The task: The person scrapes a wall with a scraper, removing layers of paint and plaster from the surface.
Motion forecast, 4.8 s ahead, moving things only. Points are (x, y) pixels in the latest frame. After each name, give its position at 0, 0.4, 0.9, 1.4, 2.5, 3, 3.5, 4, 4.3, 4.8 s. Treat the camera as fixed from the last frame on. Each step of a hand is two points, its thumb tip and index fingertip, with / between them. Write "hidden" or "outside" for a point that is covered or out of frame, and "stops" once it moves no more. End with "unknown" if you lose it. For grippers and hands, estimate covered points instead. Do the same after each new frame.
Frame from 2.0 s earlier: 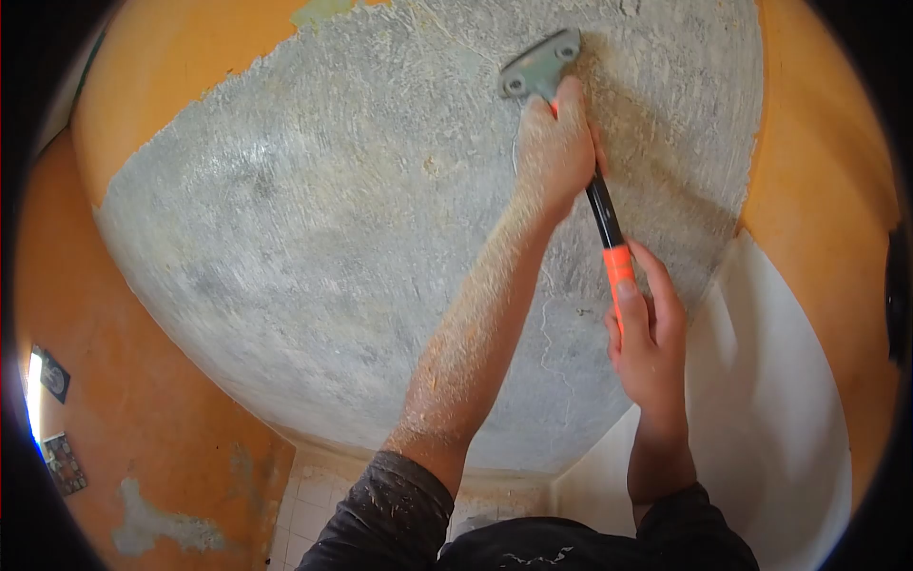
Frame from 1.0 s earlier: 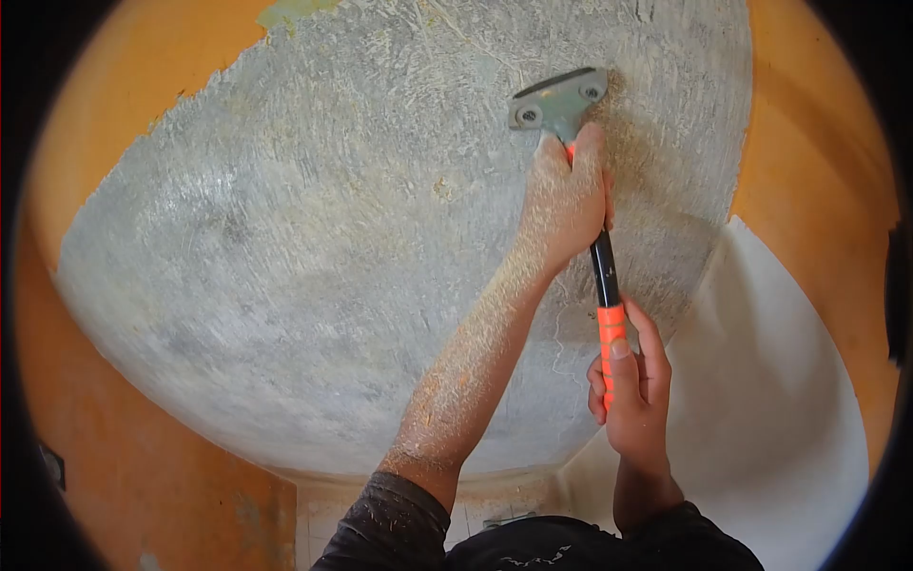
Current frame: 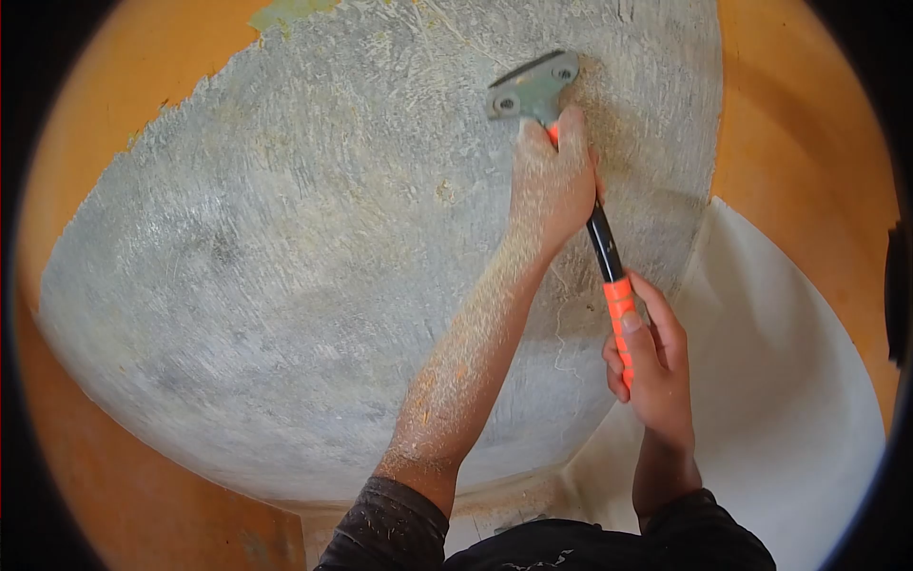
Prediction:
wall scraper with orange and black handle: (599, 228) (596, 239) (591, 209) (597, 229) (579, 255) (537, 263) (494, 114) (500, 117) (490, 106) (476, 76)
left hand: (579, 112)/(570, 145) (580, 129)/(571, 158) (567, 94)/(568, 125) (573, 113)/(568, 140) (568, 137)/(558, 163) (520, 142)/(519, 188) (467, 1)/(478, 20) (476, 9)/(485, 19) outside/(471, 10) outside
right hand: (629, 311)/(619, 276) (625, 321)/(614, 285) (624, 293)/(612, 260) (627, 311)/(614, 280) (606, 340)/(598, 300) (602, 363)/(571, 310) (589, 232)/(515, 189) (611, 225)/(521, 187) (606, 229)/(522, 191) (575, 176)/(490, 144)

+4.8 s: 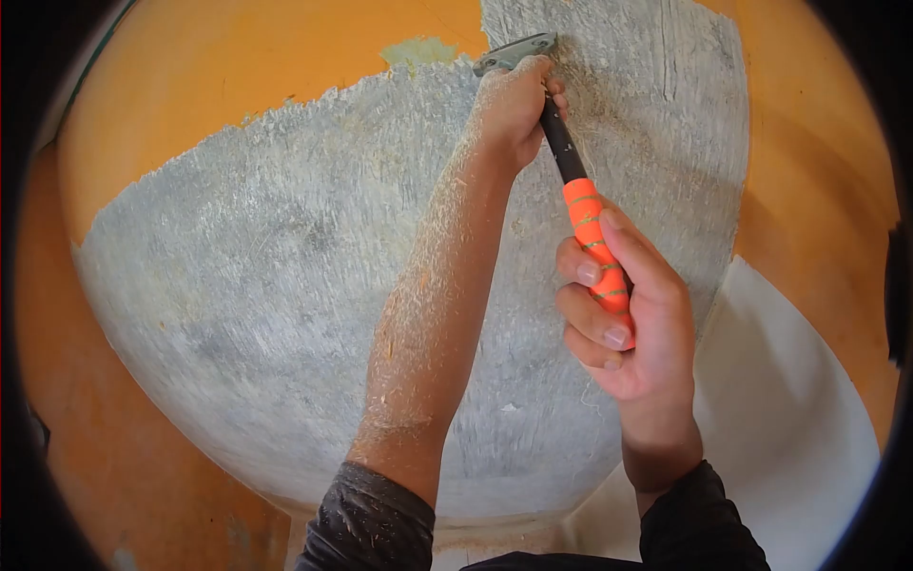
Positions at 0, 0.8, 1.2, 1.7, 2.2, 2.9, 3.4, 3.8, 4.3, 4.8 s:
wall scraper with orange and black handle: (562, 146) (569, 151) (560, 125) (555, 125) (550, 100) (542, 103) (531, 38) (533, 17) outside outside
left hand: (548, 61)/(554, 70) (549, 66)/(553, 78) (541, 45)/(544, 55) (538, 42)/(542, 53) (531, 23)/(535, 34) (521, 28)/(528, 40) outside outside outside outside
right hand: (618, 215)/(572, 193) (628, 218)/(583, 198) (620, 188)/(576, 171) (613, 186)/(570, 170) (618, 154)/(585, 149) (598, 153)/(572, 154) (579, 72)/(555, 71) (581, 44)/(564, 46) (591, 9)/(578, 22) outside/(547, 5)

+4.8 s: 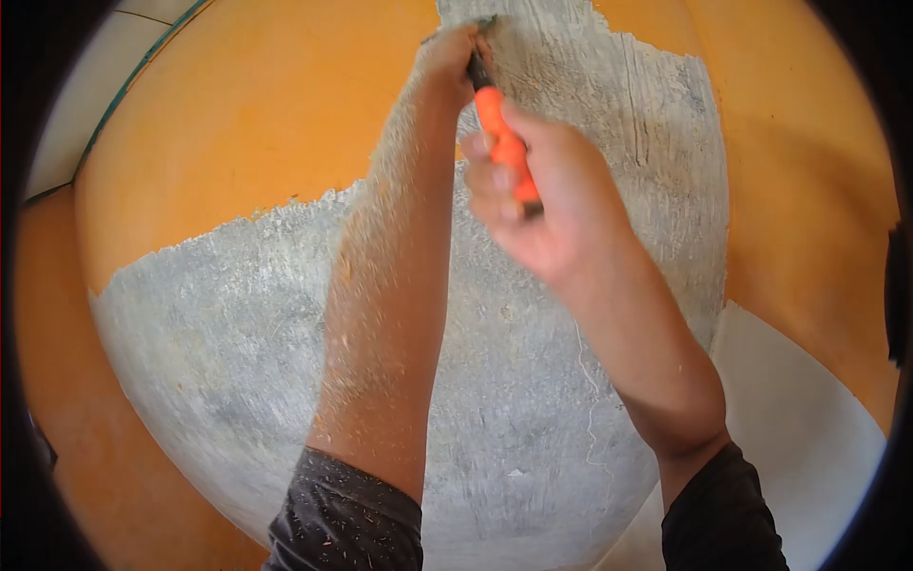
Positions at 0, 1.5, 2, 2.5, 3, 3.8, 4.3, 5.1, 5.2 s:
wall scraper with orange and black handle: (481, 77) (495, 59) (489, 42) (511, 110) (507, 167) (510, 240) (507, 260) (486, 217) (491, 269)
left hand: (478, 30)/(479, 41) (491, 22)/(493, 30) (478, 5)/(480, 10) (497, 60)/(498, 68) (489, 99)/(488, 108) (495, 160)/(485, 160) (493, 184)/(488, 181) (477, 147)/(479, 156) (484, 191)/(485, 194)
right hand: (508, 103)/(496, 122) (518, 81)/(506, 86) (508, 59)/(496, 63) (554, 148)/(523, 144) (547, 210)/(519, 200) (544, 298)/(519, 273) (531, 318)/(517, 287) (509, 271)/(497, 246) (510, 326)/(497, 296)

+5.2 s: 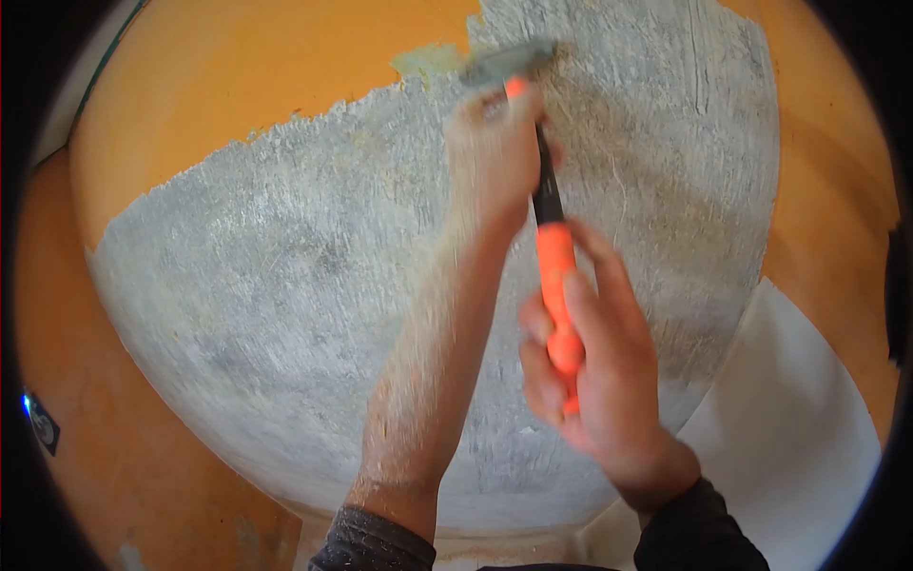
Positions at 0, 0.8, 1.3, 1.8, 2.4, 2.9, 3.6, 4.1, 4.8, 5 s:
wall scraper with orange and black handle: (546, 196) (539, 62) (544, 120) (541, 107) outside outside outside outside outside outside
left hand: (538, 102)/(537, 108) (529, 2)/(537, 13) (534, 44)/(538, 60) (529, 30)/(530, 42) outside outside outside outside outside outside
right hand: (579, 271)/(554, 230) (582, 113)/(549, 92) (584, 170)/(551, 137) (586, 165)/(543, 137) outside (562, 0)/(545, 1) (589, 4)/outside outside outside outside

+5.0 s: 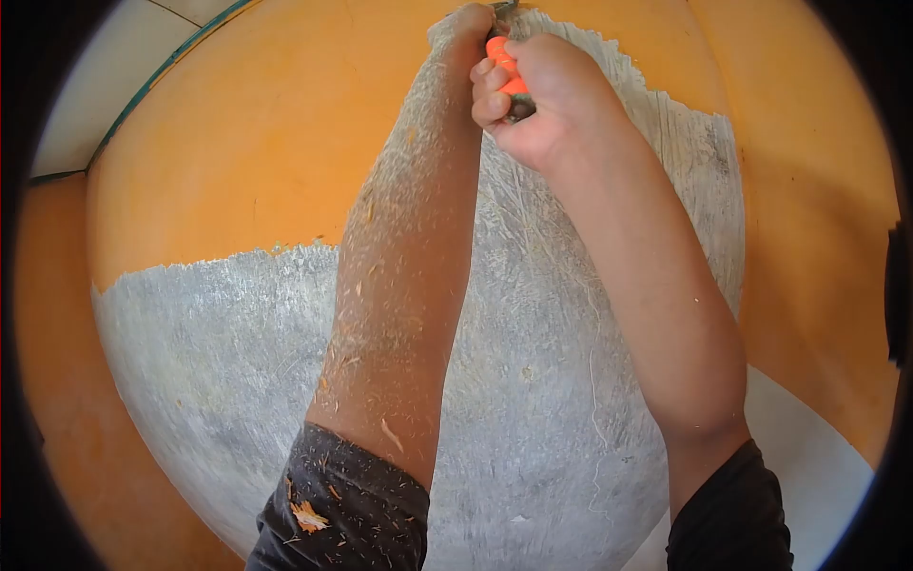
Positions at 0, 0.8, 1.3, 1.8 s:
wall scraper with orange and black handle: (498, 40) (511, 140) (511, 130) (500, 127)
left hand: (494, 21)/(498, 29) (504, 94)/(505, 102) (503, 81)/(502, 92) (485, 76)/(488, 84)
right hand: (513, 46)/(499, 51) (538, 183)/(534, 163) (532, 173)/(535, 155) (533, 165)/(512, 151)

